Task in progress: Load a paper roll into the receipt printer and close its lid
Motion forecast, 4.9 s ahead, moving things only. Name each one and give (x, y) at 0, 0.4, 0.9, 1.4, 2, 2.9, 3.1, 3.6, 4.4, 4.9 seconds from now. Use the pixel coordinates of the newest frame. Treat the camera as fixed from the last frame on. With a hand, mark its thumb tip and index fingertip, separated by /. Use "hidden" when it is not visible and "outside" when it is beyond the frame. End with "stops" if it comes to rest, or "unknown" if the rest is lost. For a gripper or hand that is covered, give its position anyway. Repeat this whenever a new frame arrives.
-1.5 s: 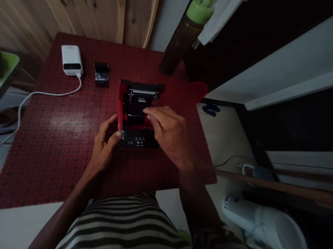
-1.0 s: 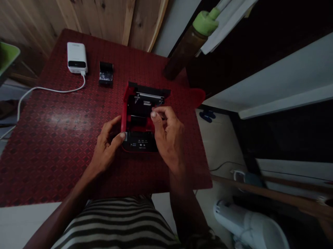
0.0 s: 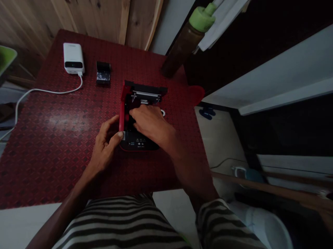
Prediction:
black paper roll with white ends: (137, 121) (181, 132) (159, 139) stops
black paper roll with white ends: (162, 113) (162, 113) (162, 113) (162, 113) (190, 115) (137, 121) (136, 121) (137, 122) hidden hidden
left hand: (123, 131)/(122, 117) (123, 129)/(121, 117) (121, 129)/(121, 116) (122, 129)/(122, 117) (121, 130)/(120, 117) (122, 131)/(121, 118) (123, 131)/(121, 118) (122, 129)/(121, 119) (129, 111)/(126, 104) (128, 125)/(123, 110)
right hand: (137, 118)/(131, 121) (171, 136)/(173, 127) (155, 141)/(151, 134) (167, 127)/(166, 118) (175, 123)/(183, 109) (139, 120)/(130, 120) (138, 121)/(130, 121) (144, 126)/(137, 136) (150, 137)/(139, 141) (149, 138)/(138, 138)

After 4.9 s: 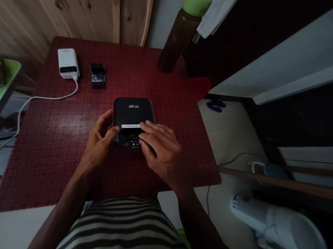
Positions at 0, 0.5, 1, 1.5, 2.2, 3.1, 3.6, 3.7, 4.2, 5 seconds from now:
black paper roll with white ends: (158, 137) (158, 137) (158, 137) (158, 137) (158, 137) (158, 137) (158, 137) (158, 137) (158, 137) (136, 123)
black paper roll with white ends: hidden hidden hidden (133, 123) (131, 121) (179, 100) (156, 116) stops
left hand: (120, 126)/(116, 111) (116, 129)/(115, 116) (118, 132)/(116, 118) stops
right hand: (142, 137)/(132, 139) (146, 142)/(145, 127) (135, 149)/(156, 126) (136, 150)/(153, 126) (131, 121)/(126, 122) (169, 102)/(180, 100) (150, 120)/(146, 113) (150, 121)/(145, 112) (164, 138)/(157, 132) (140, 124)/(130, 123)

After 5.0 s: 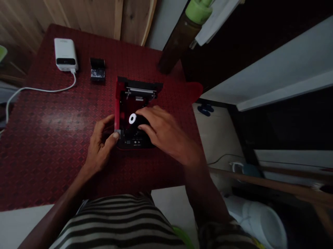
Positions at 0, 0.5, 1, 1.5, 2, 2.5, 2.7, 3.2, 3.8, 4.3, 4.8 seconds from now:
black and red receipt printer: (136, 116) (137, 117) (136, 117) (136, 116) (136, 120) (135, 123) (135, 123) (135, 123) (135, 123) (135, 118) (137, 118)
left hand: (118, 131)/(116, 117) (119, 132)/(116, 116) (118, 131)/(116, 117) (115, 97)/(108, 80) (129, 106)/(120, 99) (124, 122)/(118, 104) (125, 122)/(118, 104) (121, 129)/(118, 114) (119, 130)/(119, 115) (118, 129)/(116, 113) (117, 128)/(116, 117)
right hand: (141, 123)/(132, 121) (134, 118)/(127, 120) (137, 125)/(128, 134) (139, 126)/(137, 132) (147, 132)/(137, 137) (142, 136)/(135, 137) (141, 135)/(135, 135) (136, 148)/(154, 128) (138, 147)/(152, 129) (138, 149)/(151, 130) (144, 112)/(139, 113)

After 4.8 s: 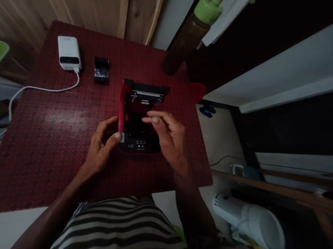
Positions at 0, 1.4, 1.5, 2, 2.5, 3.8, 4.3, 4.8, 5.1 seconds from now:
black paper roll with white ends: (137, 124) (180, 135) (171, 140) (160, 138) stops
black paper roll with white ends: (161, 117) (161, 117) (161, 117) (161, 117) (161, 117) (155, 129) (134, 122) (136, 121) (137, 127)
right hand: (150, 116)/(143, 116) (170, 140)/(175, 131) (162, 145)/(164, 136) (160, 149)/(154, 132) (152, 123)/(153, 114) (144, 138)/(152, 126) (140, 125)/(132, 124) (144, 120)/(125, 122) (151, 132)/(133, 135)

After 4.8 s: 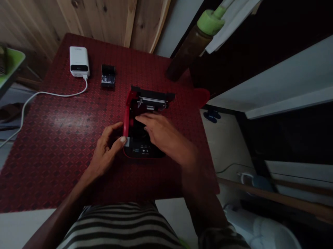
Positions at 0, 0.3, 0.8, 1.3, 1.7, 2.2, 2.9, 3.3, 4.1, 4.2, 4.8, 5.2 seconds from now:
black paper roll with white ends: (141, 126) (142, 132) (144, 130) hidden hidden hidden hidden (143, 127) (140, 125) (141, 126) (180, 116) (171, 117)
left hand: (127, 134)/(126, 125) (125, 132)/(123, 123) (136, 86)/(133, 98) (133, 131)/(125, 113) (133, 131)/(129, 114) (129, 138)/(125, 121) (128, 139)/(127, 121) (128, 137)/(126, 121) (125, 132)/(125, 123) stops
right hand: (149, 125)/(130, 126) (156, 137)/(139, 139) (155, 139)/(142, 139) (154, 143)/(142, 146) (152, 143)/(142, 145) (152, 157)/(169, 136) (148, 156)/(168, 136) (147, 155)/(167, 136) (140, 124)/(133, 127) (139, 124)/(134, 128) (170, 121)/(172, 111) (161, 119)/(167, 116)

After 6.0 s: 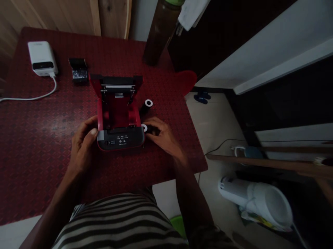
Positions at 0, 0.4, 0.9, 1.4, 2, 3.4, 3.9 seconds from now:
black paper roll with white ends: (145, 129) (153, 122) (116, 118) (114, 120) (111, 120) hidden hidden
left hand: (99, 126)/(101, 119) (99, 127)/(101, 118) (99, 128)/(102, 119) (99, 127)/(102, 119) (95, 123)/(98, 116) (107, 123)/(102, 108) (105, 123)/(101, 108)
right hand: (145, 135)/(138, 128) (149, 132)/(148, 118) (125, 119)/(115, 122) (123, 119)/(111, 125) (120, 118)/(118, 128) (122, 133)/(114, 130) (120, 136)/(113, 130)

